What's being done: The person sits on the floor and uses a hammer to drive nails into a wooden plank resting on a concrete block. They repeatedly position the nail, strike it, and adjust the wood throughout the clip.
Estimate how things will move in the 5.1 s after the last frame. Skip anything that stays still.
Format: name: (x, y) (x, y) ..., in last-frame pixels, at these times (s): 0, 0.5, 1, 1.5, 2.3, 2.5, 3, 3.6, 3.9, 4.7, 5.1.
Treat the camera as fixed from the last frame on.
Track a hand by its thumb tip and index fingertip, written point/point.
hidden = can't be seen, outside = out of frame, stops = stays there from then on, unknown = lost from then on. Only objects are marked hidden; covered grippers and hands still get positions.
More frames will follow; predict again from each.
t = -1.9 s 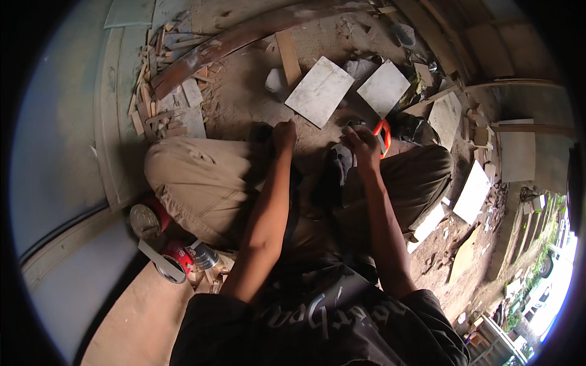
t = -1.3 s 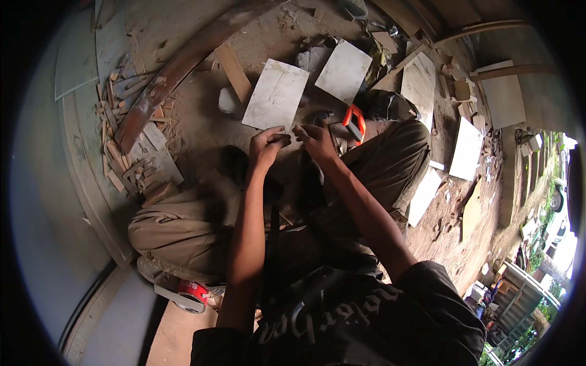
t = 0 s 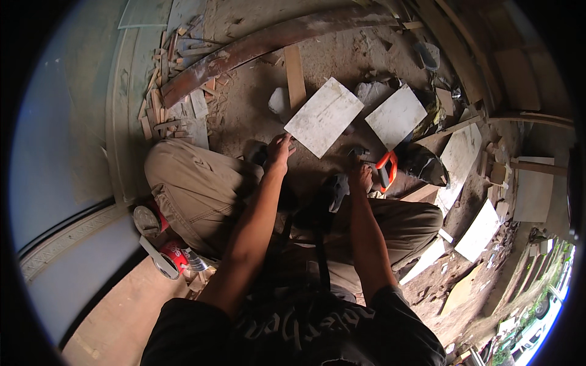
light brown wooden plank: (295, 78) (295, 78) (295, 78) (300, 85) (310, 91) (308, 90) (306, 76) (309, 74) stops
white rectangular board: (324, 117) (325, 116) (380, 118) stops
left hand: (287, 134)/(288, 132) (285, 135)/(288, 136) (289, 125)/(289, 125) (277, 125)/(279, 126) (301, 121)/(302, 121) (299, 121)/(299, 122) (300, 116)/(298, 114) (306, 116)/(305, 114) stops
right hand: (347, 166)/(361, 164) (332, 138)/(338, 139) (378, 137)/(370, 146) (304, 131)/(319, 119) (312, 128)/(310, 139) (311, 128)/(308, 136) (312, 119)/(312, 126) stops

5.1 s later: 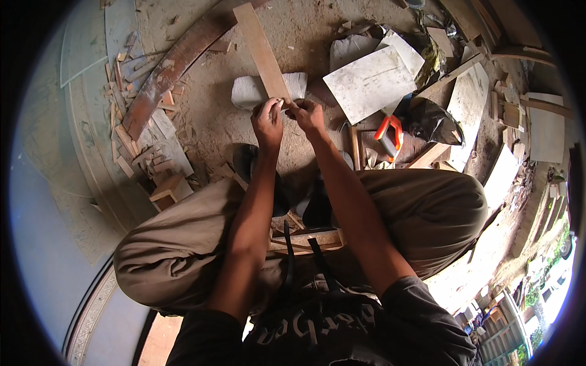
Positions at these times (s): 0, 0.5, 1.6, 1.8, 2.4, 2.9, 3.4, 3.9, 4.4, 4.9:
claw hammer with wooden handle: (354, 146) (354, 146) (353, 139) (355, 141) (356, 140) (305, 134) (299, 126) (303, 132) (318, 125) (326, 123)
left hand: (279, 103)/(276, 101) (281, 104)/(278, 100) (279, 101)/(279, 99) (279, 101)/(279, 100) (281, 104)/(281, 101) (282, 106)/(282, 101) (285, 108)/(284, 101) (285, 109)/(284, 102) (284, 109)/(284, 100) (280, 99)/(294, 79)
right hand: (287, 101)/(288, 107) (287, 101)/(288, 107) (342, 132)/(344, 140) (356, 142)/(365, 144) (350, 148)/(362, 142) (312, 148)/(318, 137) (306, 141)/(313, 127) (307, 143)/(315, 130) (318, 137)/(327, 126) (323, 136)/(331, 128)

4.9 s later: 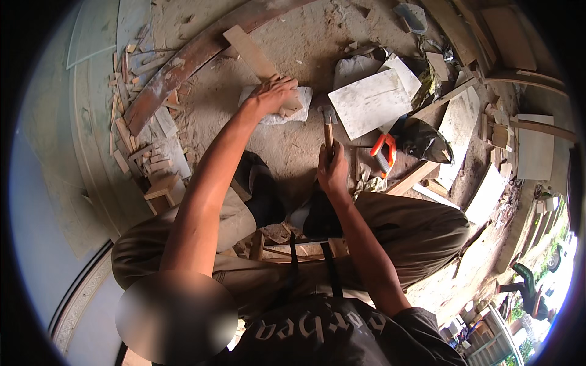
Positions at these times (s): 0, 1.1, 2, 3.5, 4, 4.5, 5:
light brown wooden plank: (260, 68) (246, 116) (246, 118) (248, 116) (243, 117) (228, 148) (224, 149)
claw hammer with wooden handle: (329, 135) (327, 129) (322, 126) (326, 124) (333, 124) (310, 129) (279, 133)
left hand: (283, 110)/(298, 92) (301, 114)/(293, 94) (300, 114)/(293, 93) (305, 111)/(298, 90) (288, 115)/(276, 90) (269, 126)/(258, 113) (270, 124)/(259, 106)
right hand: (322, 148)/(330, 141) (317, 140)/(326, 127) (317, 143)/(324, 136) (317, 134)/(321, 139) (330, 134)/(333, 145) (308, 144)/(316, 148) (286, 145)/(295, 146)

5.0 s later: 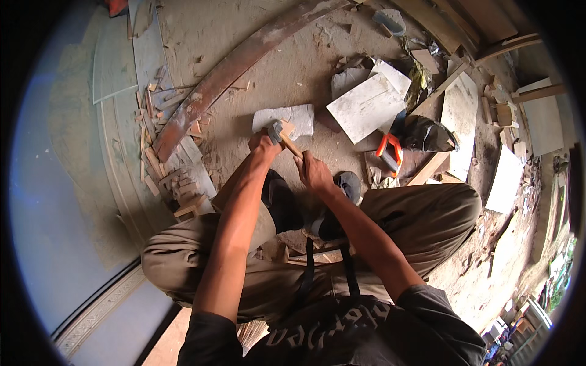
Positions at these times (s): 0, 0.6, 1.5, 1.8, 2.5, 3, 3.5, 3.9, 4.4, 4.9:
light brown wooden plank: (245, 168) (246, 169) (272, 166) (276, 168) (277, 171) (276, 167) (255, 145) (249, 159) (260, 192) (266, 210)
claw hammer with wooden handle: (291, 146) (296, 141) (315, 133) (309, 135) (309, 139) (311, 144) (340, 156) (324, 129) (326, 172) (312, 184)
left hand: (284, 142)/(273, 128) (284, 143)/(277, 123) (297, 147)/(275, 138) (299, 146)/(278, 139) (301, 146)/(283, 140) (300, 147)/(278, 135) (264, 125)/(264, 129) (239, 123)/(262, 122) (252, 159)/(274, 156) (260, 186)/(277, 175)
right hand: (298, 156)/(307, 157) (299, 154)/(310, 153) (316, 146)/(313, 152) (311, 149)/(310, 159) (313, 154)/(318, 164) (316, 156)/(321, 166) (341, 165)/(349, 172) (328, 156)/(316, 166) (322, 201)/(308, 197) (322, 222)/(307, 219)

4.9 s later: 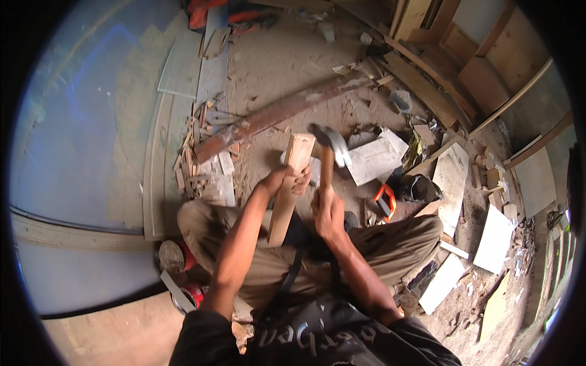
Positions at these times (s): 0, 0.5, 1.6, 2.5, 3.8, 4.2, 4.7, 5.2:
light brown wooden plank: (288, 192) (287, 204) (316, 230) (318, 220) (326, 227) (322, 224) (325, 228) (323, 232)
claw hammer with wooden handle: (327, 168) (351, 179) (327, 185) (342, 185) (334, 191) (331, 189) (331, 188) (338, 194)
left hand: (291, 170)/(302, 170) (288, 165)/(300, 170) (317, 188)/(315, 201) (316, 185)/(321, 194) (324, 197)/(326, 204) (322, 191)/(327, 197) (324, 198)/(322, 199) (320, 201)/(320, 208)
right hand: (329, 191)/(317, 201) (343, 195)/(335, 205) (326, 200)/(331, 202) (337, 200)/(342, 204) (335, 207)/(339, 206) (334, 207)/(337, 205) (332, 199)/(337, 200) (336, 206)/(340, 211)

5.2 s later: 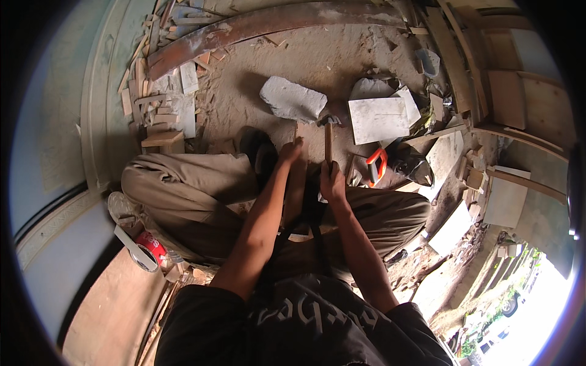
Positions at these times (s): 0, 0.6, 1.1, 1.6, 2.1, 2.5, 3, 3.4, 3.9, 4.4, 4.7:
light brown wooden plank: (297, 176) (297, 170) (291, 142) (300, 131) (301, 131) (301, 131) (301, 133) (296, 129) (268, 128) (259, 170) (269, 171)
claw hammer with wooden handle: (329, 145) (350, 147) (347, 132) (346, 114) (338, 90) (340, 90) (329, 92) (345, 89) (340, 177) stops
white rectangular board: (378, 120) (378, 120) (378, 120) (378, 120) (378, 120) (378, 120) (378, 120) (378, 120) (378, 120) (380, 106) (343, 100)
left hand: (301, 139)/(298, 145) (314, 133)/(303, 138) (308, 100)/(290, 102) (316, 101)/(298, 77) (315, 102)/(298, 81) (315, 103)/(298, 81) (317, 107)/(299, 83) (310, 99)/(291, 78) (251, 77)/(270, 64) (233, 121)/(255, 106) (250, 120)/(273, 110)
right hand: (325, 161)/(327, 166) (328, 163)/(335, 162) (329, 152)/(333, 155) (332, 138)/(339, 136) (329, 119)/(335, 113) (328, 120)/(334, 118) (326, 121)/(338, 111) (334, 119)/(339, 118) (346, 145)/(359, 148) (371, 120)/(364, 124) (349, 123)/(338, 121)

